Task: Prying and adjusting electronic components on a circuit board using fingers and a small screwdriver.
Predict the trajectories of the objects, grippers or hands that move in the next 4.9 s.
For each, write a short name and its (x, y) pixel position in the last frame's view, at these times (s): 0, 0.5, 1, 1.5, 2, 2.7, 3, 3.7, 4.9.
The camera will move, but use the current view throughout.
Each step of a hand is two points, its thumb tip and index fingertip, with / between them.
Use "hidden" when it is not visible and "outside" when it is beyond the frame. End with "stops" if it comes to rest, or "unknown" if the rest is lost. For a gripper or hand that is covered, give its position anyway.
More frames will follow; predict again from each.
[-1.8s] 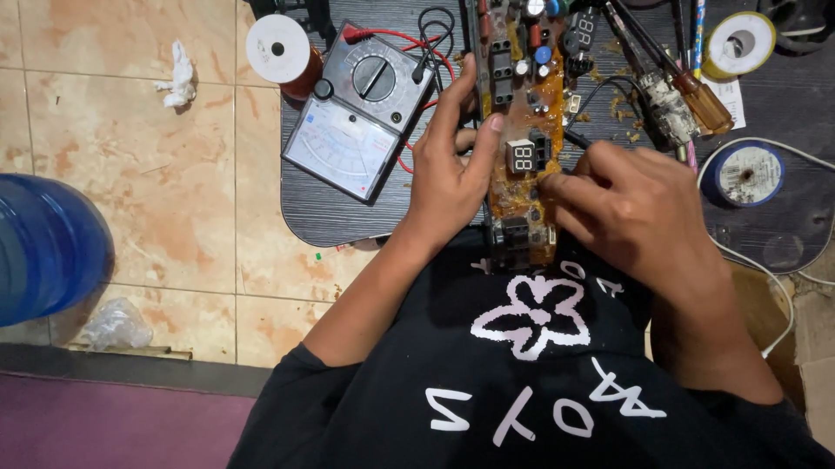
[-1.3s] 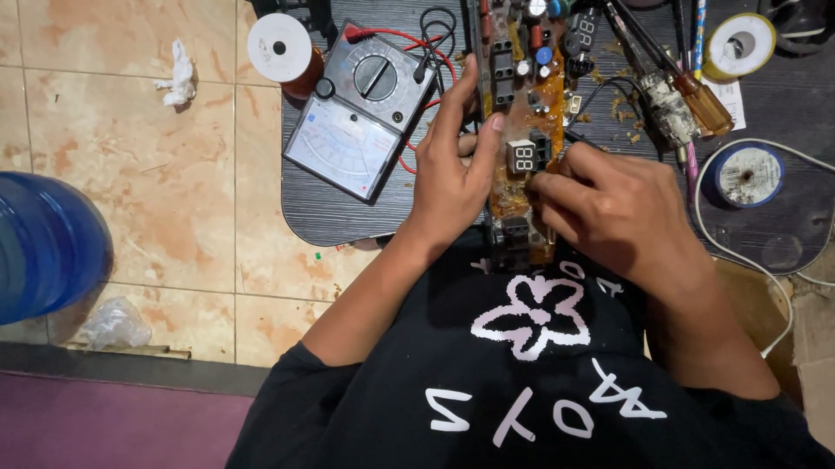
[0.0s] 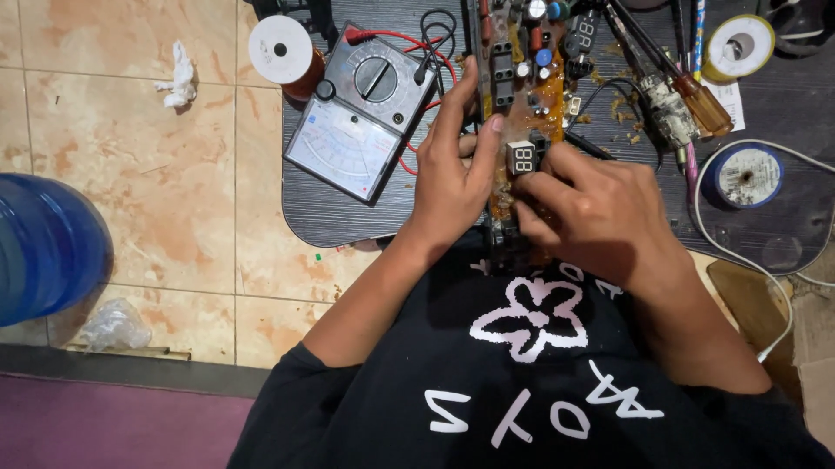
right hand: (524, 199)/(528, 186) (520, 197)/(527, 187) (529, 203)/(530, 190) (533, 204)/(530, 193) (529, 178)/(534, 175) (525, 204)/(528, 199) (528, 204)/(527, 194) (525, 192)/(543, 197) (520, 177)/(526, 192)

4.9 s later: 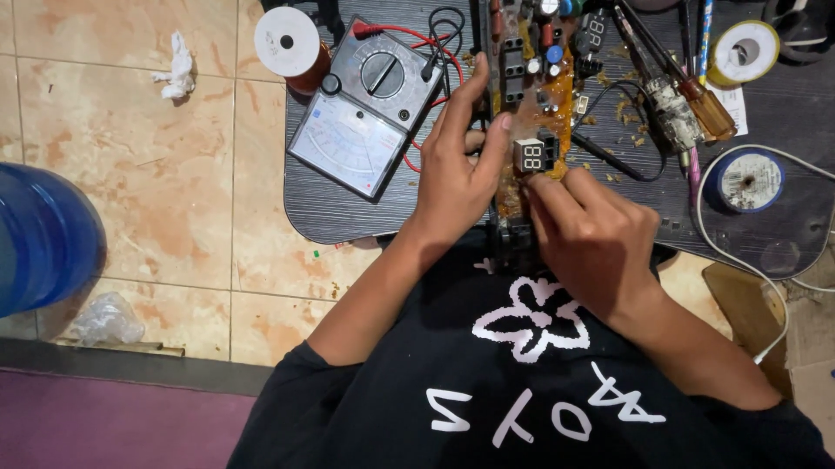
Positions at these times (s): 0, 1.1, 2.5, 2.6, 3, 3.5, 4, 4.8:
long amber-coated circuit board: (534, 120) (536, 123) (536, 121) (537, 121) (537, 123) (539, 122) (547, 119) (564, 109)
small red-handled screwdriver: hidden hidden (564, 204) (569, 204) (576, 208) (581, 211) (614, 186) (643, 183)
left hand: (505, 121)/(489, 64) (507, 120)/(488, 63) (507, 120)/(489, 63) (508, 120)/(488, 63) (508, 121)/(489, 64) (511, 123)/(490, 63) (520, 122)/(487, 63) (593, 171)/(573, 164)
right hand: (528, 176)/(534, 191) (527, 207)/(533, 197) (539, 216)/(530, 197) (541, 215)/(535, 196) (549, 222)/(542, 202) (552, 225)/(541, 205) (582, 185)/(586, 159) (604, 187)/(607, 160)

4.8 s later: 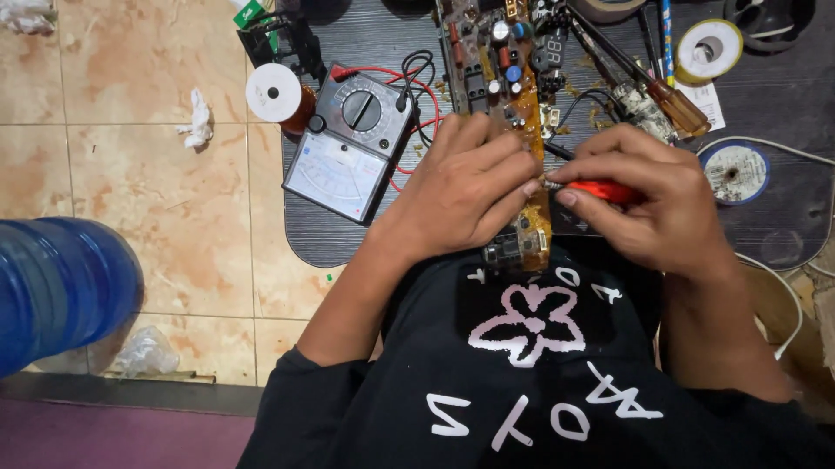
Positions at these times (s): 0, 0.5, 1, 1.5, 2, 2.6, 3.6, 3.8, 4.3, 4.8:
long amber-coated circuit board: (504, 130) (505, 132) (507, 133) (511, 130) (502, 75) (502, 75) (500, 134) stops
small red-handled screwdriver: (591, 189) (558, 190) (593, 194) (564, 192) (661, 167) (593, 189) (581, 192) stops
left hand: (536, 183)/(521, 178) (530, 168)/(502, 204) (538, 185)/(542, 176) (531, 169)/(507, 182) (564, 143)/(570, 124) (452, 152)/(441, 122) (475, 210)/(479, 198) (467, 207)/(476, 200) (480, 209)/(480, 214) (493, 213)/(489, 178)
right hand: (557, 196)/(555, 171) (557, 187)/(556, 177) (559, 193)/(563, 172) (564, 191)/(565, 174) (640, 144)/(646, 134) (561, 199)/(574, 161) (566, 189)/(567, 167) stops

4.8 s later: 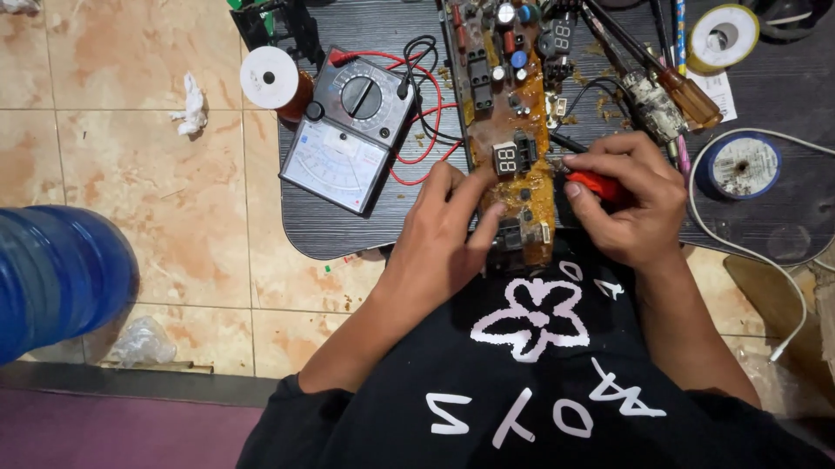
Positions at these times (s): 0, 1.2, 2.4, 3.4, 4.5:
long amber-coated circuit board: (508, 124) (508, 123) (518, 54) (505, 121) (504, 125)
small red-handled screwdriver: (591, 184) (589, 183) (665, 153) (561, 200) (547, 183)
left hand: (498, 207)/(494, 170) (499, 214)/(502, 208) (595, 108)/(583, 99) (476, 112)/(440, 55) (469, 118)/(437, 62)
right hand: (571, 180)/(575, 157) (571, 178)/(571, 156) (659, 146)/(658, 130) (557, 208)/(553, 189) (565, 207)/(552, 179)

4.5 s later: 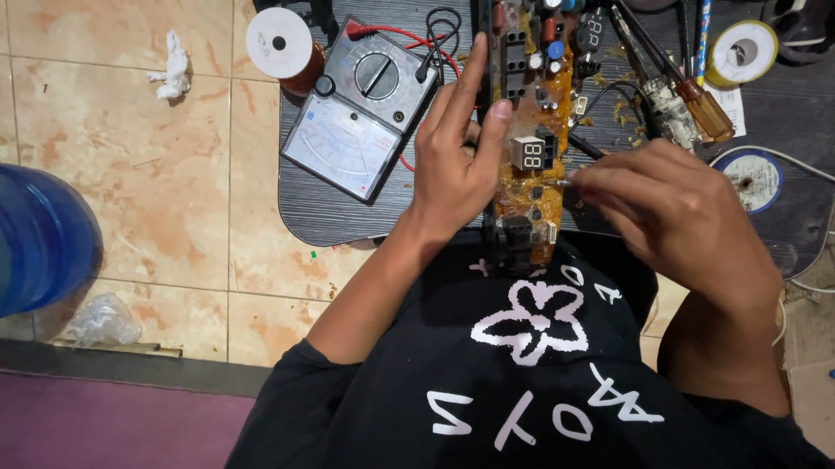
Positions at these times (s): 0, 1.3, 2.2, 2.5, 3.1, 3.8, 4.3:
small red-handled screwdriver: (569, 184) (553, 185) (587, 176) (588, 169) (579, 179) (578, 199) (572, 202)
right hand: (585, 210)/(576, 180) (564, 203)/(552, 182) (551, 206)/(539, 179) (552, 200)/(539, 179) (537, 204)/(532, 178) (536, 198)/(538, 183) (532, 193)/(532, 183)

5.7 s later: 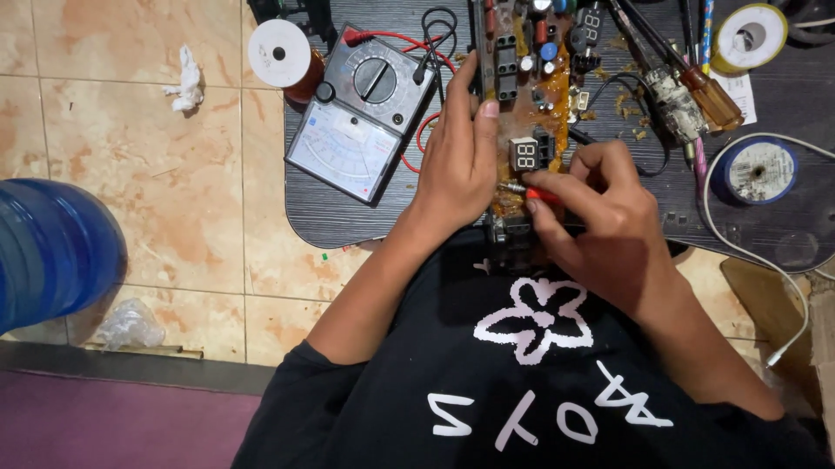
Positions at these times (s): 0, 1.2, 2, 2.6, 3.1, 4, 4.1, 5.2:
small red-handled screwdriver: (543, 195) (548, 193) (547, 182) (543, 192) (559, 197) (556, 175) (556, 175) (564, 173)
right hand: (536, 201)/(535, 172) (538, 195)/(548, 179) (545, 195)/(562, 172) (541, 205)/(562, 196) (544, 223)/(554, 187) (557, 189)/(570, 157) (554, 189)/(569, 164) (562, 185)/(572, 173)

